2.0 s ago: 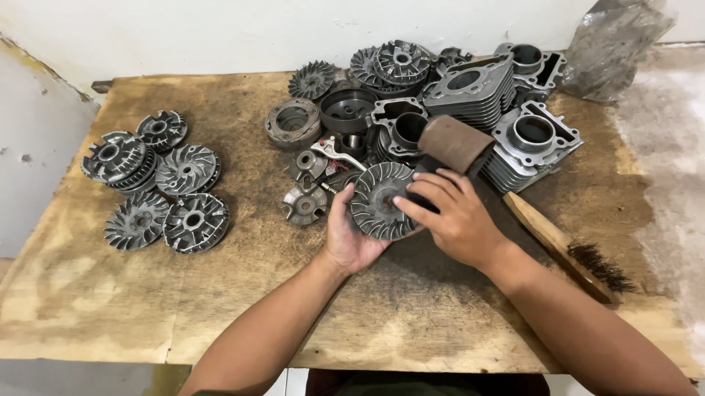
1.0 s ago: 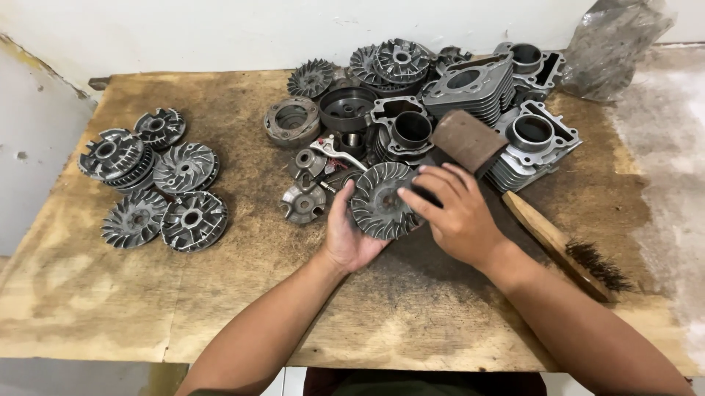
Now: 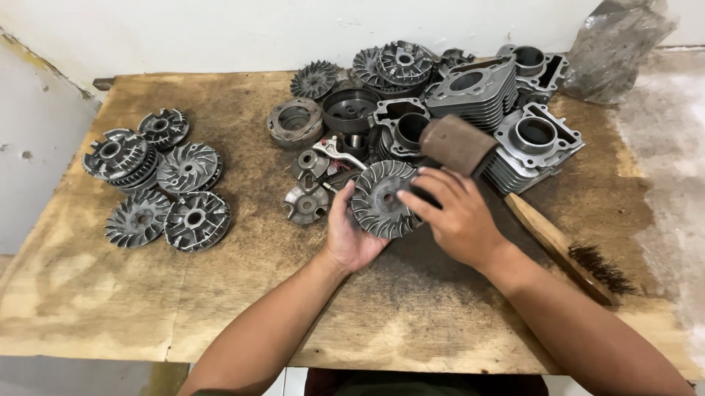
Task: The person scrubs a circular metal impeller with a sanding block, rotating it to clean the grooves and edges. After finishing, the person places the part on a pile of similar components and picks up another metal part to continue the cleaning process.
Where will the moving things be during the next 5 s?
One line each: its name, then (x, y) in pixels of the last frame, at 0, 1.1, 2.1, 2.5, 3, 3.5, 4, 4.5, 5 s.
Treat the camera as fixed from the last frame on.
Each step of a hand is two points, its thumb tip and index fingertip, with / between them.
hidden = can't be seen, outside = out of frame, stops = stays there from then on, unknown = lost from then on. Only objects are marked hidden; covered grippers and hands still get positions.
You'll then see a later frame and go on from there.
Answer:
brown sandpaper roll: (455, 148) (456, 151) (463, 143) (457, 143) (461, 144) (462, 145) (467, 140) (457, 143) (457, 147)

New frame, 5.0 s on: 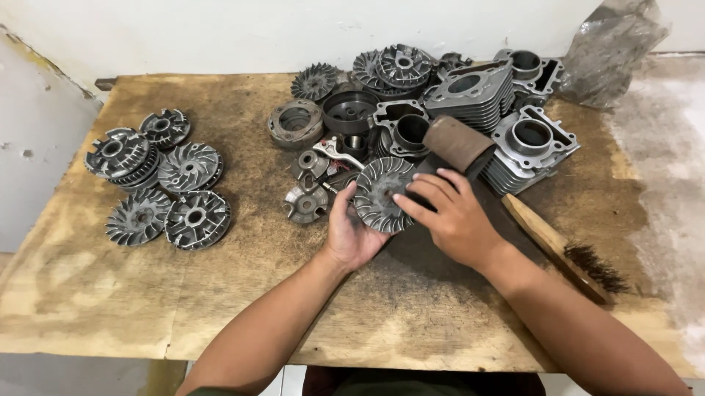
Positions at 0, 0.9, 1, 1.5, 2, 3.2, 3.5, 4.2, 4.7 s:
finned metal impeller disc: (389, 194) (385, 193) (385, 193) (386, 192) (379, 190) (399, 202) (396, 202) (403, 199) (402, 206)
brown sandpaper roll: (456, 147) (455, 150) (458, 144) (456, 149) (471, 151) (483, 170) (496, 151) (473, 143) (481, 145)
left hand: (350, 177)/(385, 176) (344, 174)/(384, 171) (344, 173)/(382, 169) (348, 177)/(383, 172) (338, 176)/(374, 167) (356, 174)/(406, 171) (369, 179)/(406, 172) (378, 178)/(417, 175) (374, 185)/(408, 183)
right hand: (419, 204)/(394, 195) (418, 203)/(395, 193) (427, 195)/(404, 186) (416, 205)/(394, 195) (447, 198)/(431, 191) (443, 214)/(408, 199) (450, 199)/(418, 186) (441, 207)/(416, 195) (453, 191)/(417, 184)

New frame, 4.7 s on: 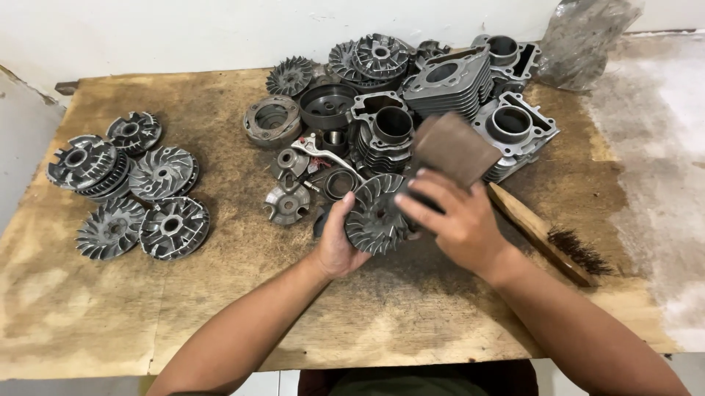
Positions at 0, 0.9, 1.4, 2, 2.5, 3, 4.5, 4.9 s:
brown sandpaper roll: (454, 152) (463, 139) (443, 156) (444, 156) (464, 143) (451, 151) (458, 146) (466, 148)
left hand: (349, 194)/(385, 189) (354, 184)/(399, 185) (348, 187)/(389, 186) (339, 181)/(386, 184) (347, 178)/(397, 181) (344, 185)/(389, 179) (346, 182)/(390, 179) (346, 184)/(386, 183)
right hand: (428, 200)/(391, 194) (421, 208)/(399, 192) (415, 218)/(391, 204) (406, 229)/(388, 209) (434, 199)/(403, 189) stops

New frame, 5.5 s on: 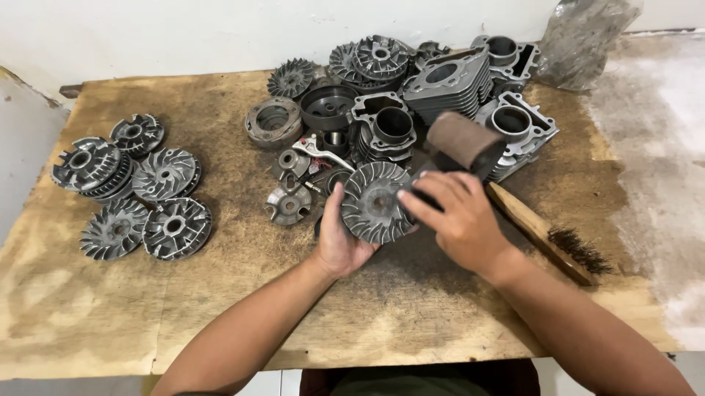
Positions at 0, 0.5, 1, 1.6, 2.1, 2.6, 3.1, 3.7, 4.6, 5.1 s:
finned metal impeller disc: (379, 202) (372, 199) (360, 199) (359, 203) (363, 207) (361, 219) (369, 224) (383, 237) (390, 256) (387, 218)
brown sandpaper roll: (463, 144) (445, 150) (416, 184) (412, 199) (411, 198) (415, 199) (421, 198) (441, 181) (473, 189) (495, 156)
left hand: (333, 174)/(388, 173) (328, 170)/(381, 169) (321, 168)/(371, 161) (331, 177)/(383, 177) (342, 177)/(401, 187) (354, 158)/(414, 183) (361, 175)/(411, 198) (373, 198)/(413, 204) (379, 211)/(420, 211) (352, 193)/(390, 182)
right hand: (429, 199)/(400, 191) (433, 210)/(401, 200) (411, 268)/(378, 251) (408, 281)/(368, 262) (408, 295)/(362, 269) (412, 290)/(367, 266) (416, 283)/(368, 254) (411, 272)/(375, 243) (407, 249)/(381, 234) (438, 192)/(408, 181)

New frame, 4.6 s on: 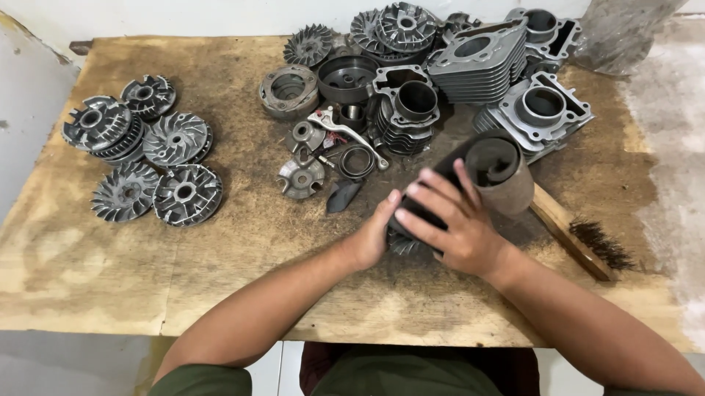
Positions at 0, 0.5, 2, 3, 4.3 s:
finned metal impeller disc: (404, 236) (403, 199) (397, 164) (333, 179) (135, 179)
brown sandpaper roll: (493, 174) (521, 140) hidden (471, 172) (471, 172)
left hand: (397, 189)/(438, 193) (370, 169)/(409, 161) (354, 164)/(368, 140) (280, 253)/(246, 194) (88, 224)/(38, 205)
right hand: (422, 230)/(396, 213) (460, 173)/(429, 160) (425, 195)/(432, 177) (331, 219)/(329, 206) (118, 187)/(109, 177)

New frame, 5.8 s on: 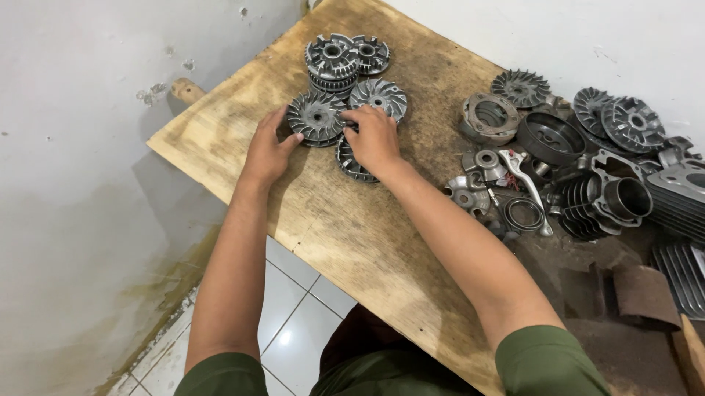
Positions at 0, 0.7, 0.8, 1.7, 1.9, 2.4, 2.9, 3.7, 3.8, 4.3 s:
left hand: (303, 141)/(287, 108) (309, 134)/(274, 89) (319, 141)/(291, 89) outside/(554, 357) outside/(560, 358) (559, 392)/(566, 356) (537, 390)/(555, 361) (538, 356)/(551, 324) (545, 358)/(561, 328) (545, 364)/(549, 324)
right hand: (345, 132)/(342, 119) (448, 209)/(441, 183) (486, 253)/(478, 229) outside outside outside outside outside outside outside

